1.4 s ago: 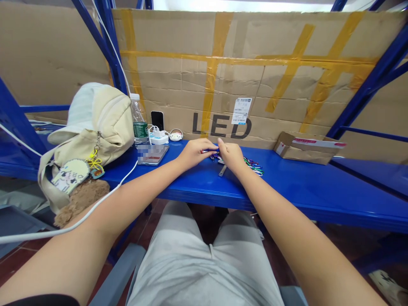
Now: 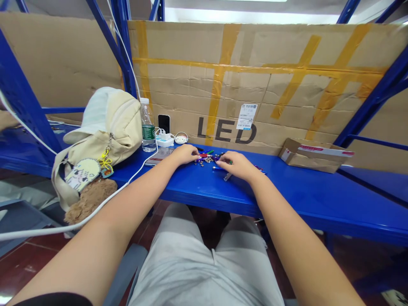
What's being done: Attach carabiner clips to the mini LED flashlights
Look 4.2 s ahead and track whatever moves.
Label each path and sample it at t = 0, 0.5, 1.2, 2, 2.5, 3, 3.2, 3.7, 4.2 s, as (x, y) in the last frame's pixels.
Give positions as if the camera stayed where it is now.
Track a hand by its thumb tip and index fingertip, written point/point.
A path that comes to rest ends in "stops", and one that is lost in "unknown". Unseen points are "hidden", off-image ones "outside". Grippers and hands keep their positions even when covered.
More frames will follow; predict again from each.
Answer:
small blue flashlight end cap: hidden hidden hidden hidden (208, 159) (209, 157) (209, 159) (205, 150) (205, 151)
left hand: (199, 157)/(197, 158) (201, 159)/(193, 162) (207, 153)/(206, 152) (206, 150)/(208, 146) (207, 166)/(210, 163) (208, 165)/(210, 162) (207, 164)/(210, 161) (207, 157)/(208, 153) (206, 158)/(205, 154)
right hand: (217, 162)/(219, 164) (220, 167)/(219, 168) (218, 165)/(217, 167) (209, 163)/(213, 164) (215, 153)/(214, 153) (212, 157)/(209, 154) (216, 157)/(213, 156) (212, 163)/(209, 162) (209, 162)/(209, 164)

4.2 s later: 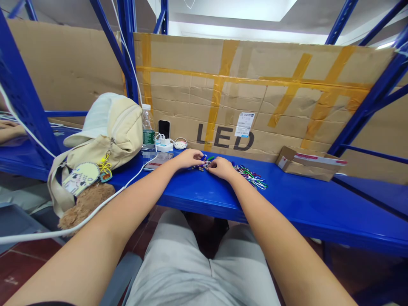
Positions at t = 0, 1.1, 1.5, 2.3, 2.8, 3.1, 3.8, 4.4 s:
right hand: (207, 168)/(208, 170) (207, 157)/(206, 156) (208, 159)/(206, 154) (209, 159)/(209, 159) (227, 154)/(225, 153) (246, 170)/(243, 171) (232, 170)/(232, 170) (238, 167)/(235, 166)

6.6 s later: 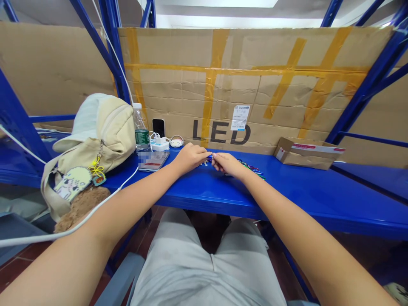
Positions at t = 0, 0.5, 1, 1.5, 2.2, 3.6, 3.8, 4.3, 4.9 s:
small blue flashlight end cap: (208, 156) (210, 155) (208, 156) (208, 156) (207, 156) (213, 154) (215, 153) (216, 151) (221, 152)
blue carabiner clip: (212, 156) (213, 155) (213, 156) (213, 157) (214, 158) (216, 155) (218, 154) (221, 153) (224, 153)
left hand: (208, 158)/(211, 155) (210, 158)/(213, 154) (210, 158)/(213, 155) (211, 159)/(214, 156) (211, 158)/(212, 157) (213, 158)/(215, 154) (215, 156)/(218, 152) (216, 152)/(217, 151) (198, 154)/(197, 154)
right hand: (212, 154)/(213, 164) (214, 152)/(216, 158) (213, 151)/(216, 161) (214, 153)/(217, 162) (215, 160)/(215, 164) (216, 151)/(218, 161) (218, 150)/(220, 160) (217, 149)/(219, 159) (225, 150)/(227, 160)

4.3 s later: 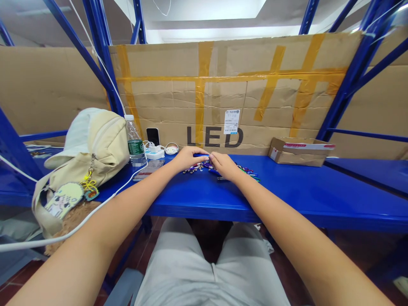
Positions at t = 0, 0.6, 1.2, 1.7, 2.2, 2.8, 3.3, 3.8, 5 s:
blue mini flashlight: hidden hidden (195, 152) (205, 162) (209, 159) (208, 157) (208, 155) (191, 154) hidden
left hand: (209, 158)/(210, 156) (192, 160)/(192, 160) (194, 156)/(194, 155) (210, 150)/(206, 164) (211, 162)/(204, 162) (212, 160)/(207, 164) (211, 158)/(207, 162) (196, 154)/(198, 156) (195, 161)/(194, 158)
right hand: (209, 155)/(212, 164) (217, 155)/(221, 165) (215, 156)/(219, 166) (215, 154)/(216, 161) (212, 157)/(215, 164) (213, 153)/(217, 165) (212, 153)/(218, 166) (213, 168)/(217, 169) (196, 171)/(195, 172)

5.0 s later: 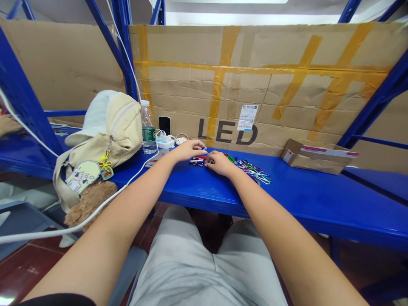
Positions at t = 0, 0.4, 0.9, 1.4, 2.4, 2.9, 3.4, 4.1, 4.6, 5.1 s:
left hand: (208, 154)/(206, 150) (208, 161)/(211, 160) (208, 162)/(212, 158) (207, 160)/(210, 156) stops
right hand: (206, 164)/(205, 165) (211, 155)/(208, 157) (212, 156)/(213, 157) (217, 156)/(210, 155) (215, 156)/(210, 156) (214, 159)/(206, 154) (217, 157)/(214, 156) (212, 162)/(212, 163) (214, 164)/(213, 164) (213, 167)/(212, 166)

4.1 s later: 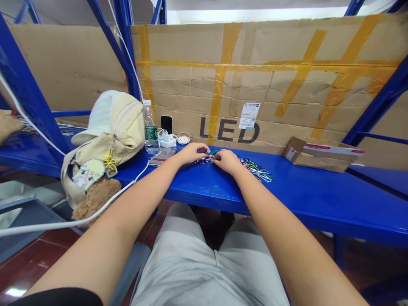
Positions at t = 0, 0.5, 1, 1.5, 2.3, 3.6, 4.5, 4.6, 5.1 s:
right hand: (214, 160)/(213, 161) (215, 162)/(214, 162) (214, 165)/(213, 164) (213, 162)/(213, 161) (213, 164)/(211, 163) (202, 163)/(204, 163) (209, 152)/(208, 152) (209, 153)/(207, 151) (239, 160)/(241, 161)

